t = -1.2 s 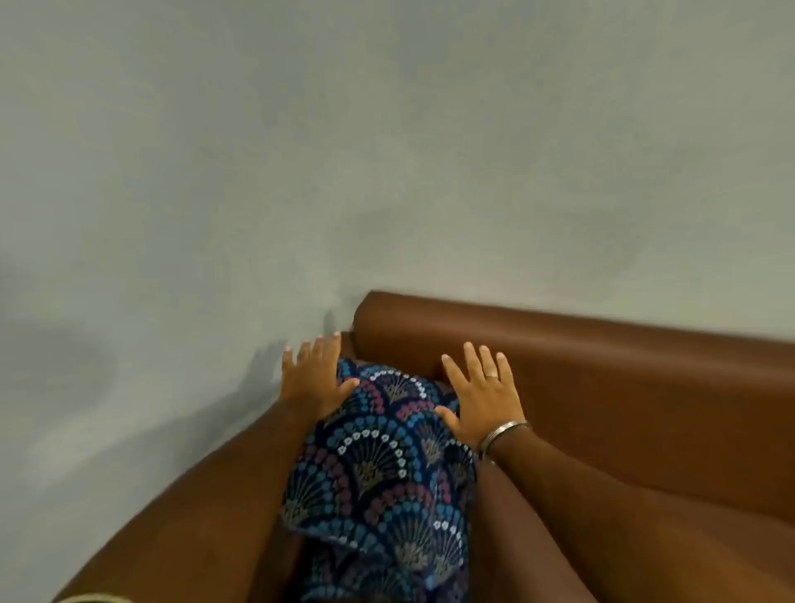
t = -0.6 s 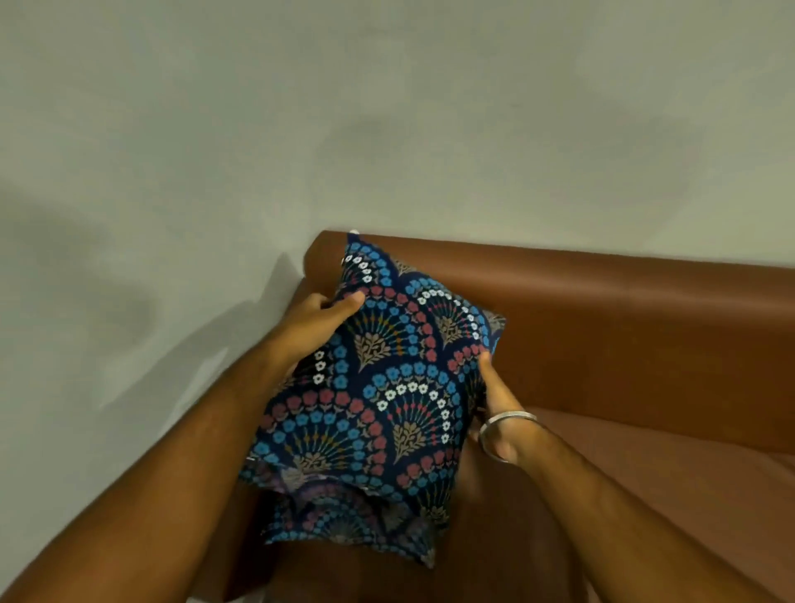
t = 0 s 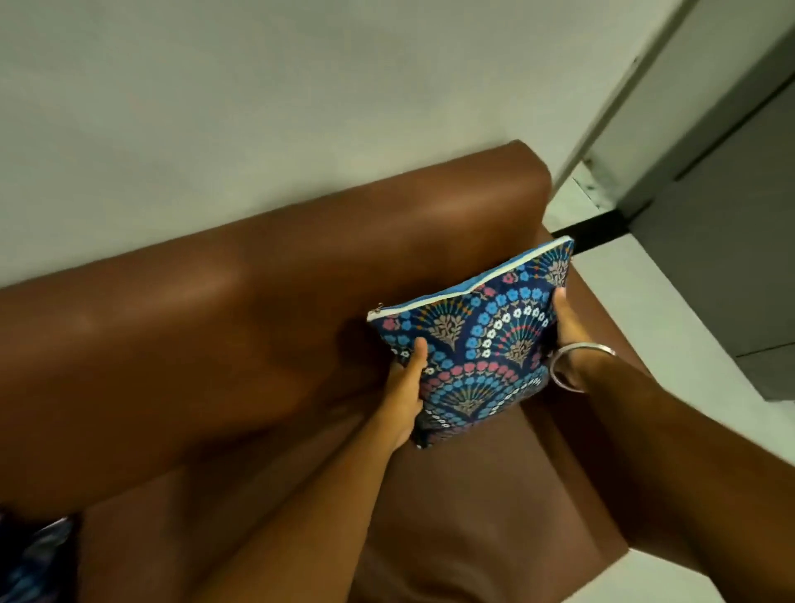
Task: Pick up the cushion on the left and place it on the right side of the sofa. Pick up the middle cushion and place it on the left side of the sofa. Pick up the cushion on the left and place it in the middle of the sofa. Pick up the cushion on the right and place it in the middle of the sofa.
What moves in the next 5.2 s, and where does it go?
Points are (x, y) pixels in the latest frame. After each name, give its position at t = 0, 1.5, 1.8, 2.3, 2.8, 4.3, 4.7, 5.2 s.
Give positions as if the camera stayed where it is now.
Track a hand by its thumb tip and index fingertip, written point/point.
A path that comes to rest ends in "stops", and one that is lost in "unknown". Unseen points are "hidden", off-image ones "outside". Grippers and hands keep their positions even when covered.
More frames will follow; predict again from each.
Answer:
navy fan-patterned cushion: (478, 342) outside outside outside outside outside (475, 368) (495, 341)
navy fan-patterned cushion: (31, 562) outside (160, 484) (223, 456) stops
left hand: (432, 337)/(429, 340) outside outside/(49, 521) outside outside outside (419, 416)/(405, 404) (443, 334)/(464, 340)
right hand: (557, 278)/(528, 305) outside/(44, 571) (239, 436)/(258, 427) (224, 535)/(271, 514) outside outside/(215, 566) (523, 351)/(545, 339) (564, 306)/(557, 305)

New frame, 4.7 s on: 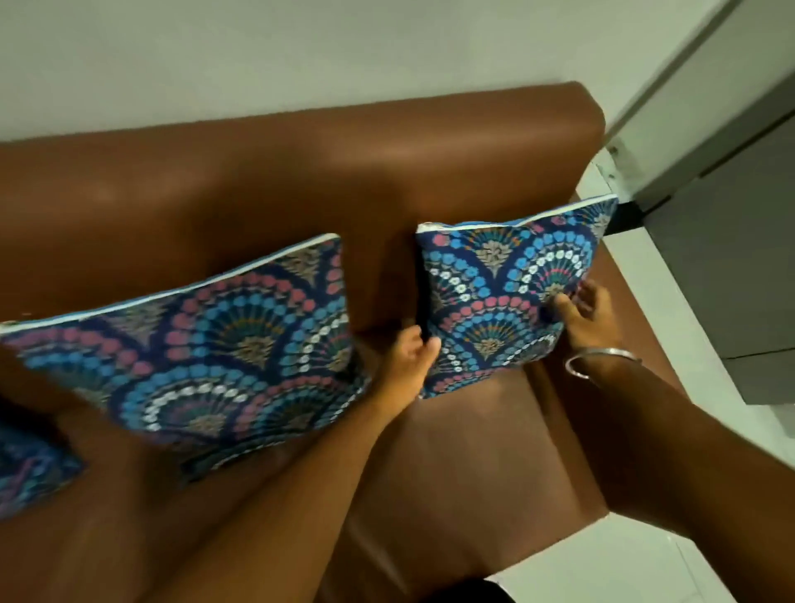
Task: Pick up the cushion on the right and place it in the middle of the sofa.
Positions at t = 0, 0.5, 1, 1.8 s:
left hand: (436, 344)/(420, 337) (469, 269)/(485, 284) (285, 443)/(300, 464) (44, 379)/(52, 367)
right hand: (550, 292)/(570, 288) (597, 254)/(582, 262) (403, 377)/(432, 358) (316, 312)/(313, 317)

